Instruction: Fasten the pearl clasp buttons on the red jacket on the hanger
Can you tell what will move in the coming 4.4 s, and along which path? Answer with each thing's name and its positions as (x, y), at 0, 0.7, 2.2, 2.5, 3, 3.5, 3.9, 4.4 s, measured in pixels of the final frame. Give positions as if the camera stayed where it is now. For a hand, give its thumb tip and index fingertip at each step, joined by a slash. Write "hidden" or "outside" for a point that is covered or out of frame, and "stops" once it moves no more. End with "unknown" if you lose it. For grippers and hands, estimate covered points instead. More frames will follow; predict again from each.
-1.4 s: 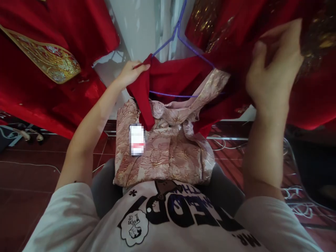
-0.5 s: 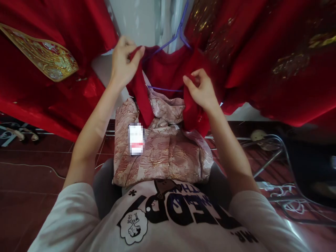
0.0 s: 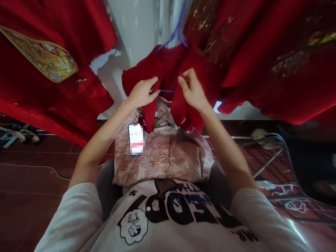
red jacket with pearl clasps: (169, 78) (171, 83) (171, 81) (170, 81) (170, 86) stops
left hand: (160, 94)/(157, 92) (167, 93)/(162, 87) (166, 95)/(166, 96) (168, 97)/(170, 96) (161, 100)/(168, 97) (148, 113)/(152, 108) (149, 112)/(151, 104) (148, 110)/(151, 104)
right hand: (176, 78)/(176, 78) (169, 89)/(169, 83) (167, 96)/(171, 89) (166, 99)/(168, 85) (174, 112)/(174, 86) (203, 87)/(207, 77) (161, 115)/(163, 106) (153, 106)/(154, 100)

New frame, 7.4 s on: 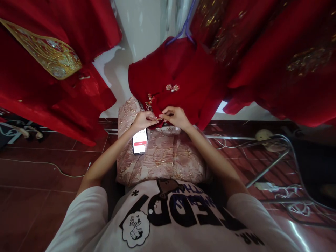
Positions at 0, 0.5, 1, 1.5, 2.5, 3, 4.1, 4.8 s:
left hand: (158, 122)/(155, 120) (154, 121)/(156, 120) (154, 123)/(153, 117) (159, 122)/(158, 117) (156, 105)/(158, 103) (154, 98)/(153, 103) (181, 86)/(179, 84) (164, 71)/(159, 84)
right hand: (155, 116)/(161, 116) (159, 119)/(159, 115) (161, 119)/(159, 115) (175, 100)/(175, 100) (172, 102)/(174, 101) (172, 103)/(174, 102) (182, 96)/(183, 96) (162, 65)/(172, 57)

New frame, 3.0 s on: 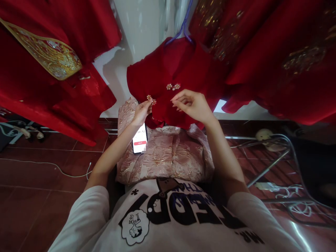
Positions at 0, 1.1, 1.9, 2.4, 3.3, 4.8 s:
red jacket with pearl clasps: (173, 82) (178, 80) (177, 82) (179, 67) (172, 88) (138, 109)
pink brocade dress: (165, 150) (165, 150) (165, 150) (165, 150) (168, 138) (168, 136)
left hand: (153, 98)/(153, 102) (180, 86)/(178, 84) (163, 71)/(158, 84) unknown
right hand: (171, 102)/(173, 102) (181, 95)/(182, 95) (161, 65)/(171, 57) (193, 77)/(211, 62) (212, 75)/(215, 78) (233, 71)/(233, 69)

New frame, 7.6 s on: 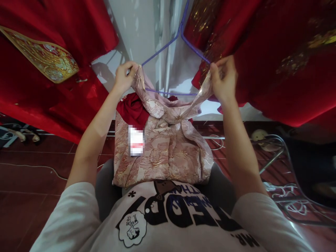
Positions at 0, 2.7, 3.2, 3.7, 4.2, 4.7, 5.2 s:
red jacket with pearl clasps: (133, 111) (174, 81) (171, 79) (170, 84) stops
pink brocade dress: (165, 140) (163, 154) stops
right hand: (211, 66)/(213, 69) (193, 76)/(191, 76) (177, 91)/(186, 78) (165, 87)/(167, 83) (169, 86)/(167, 80) (169, 87)/(170, 83) (167, 90)/(171, 83)

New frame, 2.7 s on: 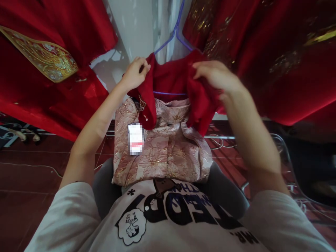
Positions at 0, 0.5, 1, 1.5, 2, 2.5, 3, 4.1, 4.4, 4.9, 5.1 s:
left hand: (156, 66)/(147, 71) (155, 73)/(146, 71) (170, 85)/(166, 81) (163, 88)/(162, 87) (169, 90)/(166, 88) (170, 89)/(166, 89) (167, 89)/(167, 93) (164, 116)/(172, 105) (154, 106)/(158, 99) (148, 108)/(150, 102) (148, 105)/(149, 100)
right hand: (192, 76)/(190, 76) (176, 90)/(184, 78) (164, 87)/(166, 82) (168, 86)/(166, 80) (168, 87)/(169, 82) (166, 89)/(170, 82) (166, 93)/(168, 83) (173, 113)/(176, 100) (198, 97)/(204, 89) (157, 110)/(156, 104) (153, 102)/(151, 98)

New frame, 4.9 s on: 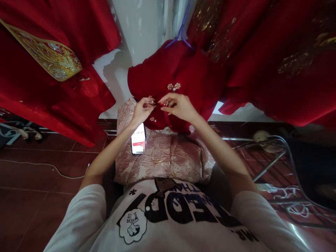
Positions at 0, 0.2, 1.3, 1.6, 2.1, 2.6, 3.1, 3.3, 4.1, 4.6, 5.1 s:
red jacket with pearl clasps: (174, 83) (174, 84) (174, 83) (174, 84) (174, 84) (174, 84) (174, 84) (174, 84) (172, 85) (170, 94) (169, 92)
left hand: (151, 108)/(153, 101) (151, 104)/(152, 100) (150, 103)/(153, 100) (151, 118)/(154, 115) (153, 122)/(154, 122) (155, 123)/(155, 122) (154, 122)/(156, 121) (152, 123)/(156, 121) (157, 123)/(157, 123) (154, 122)/(157, 120) (148, 117)/(151, 117)
right hand: (160, 110)/(159, 103) (156, 101)/(154, 98) (158, 100)/(156, 97) (165, 114)/(162, 115) (164, 125)/(166, 122) (158, 121)/(160, 120) (159, 121)/(159, 120) (160, 121)/(159, 119) (159, 122)/(161, 118) (158, 124)/(158, 117) (152, 117)/(156, 113)

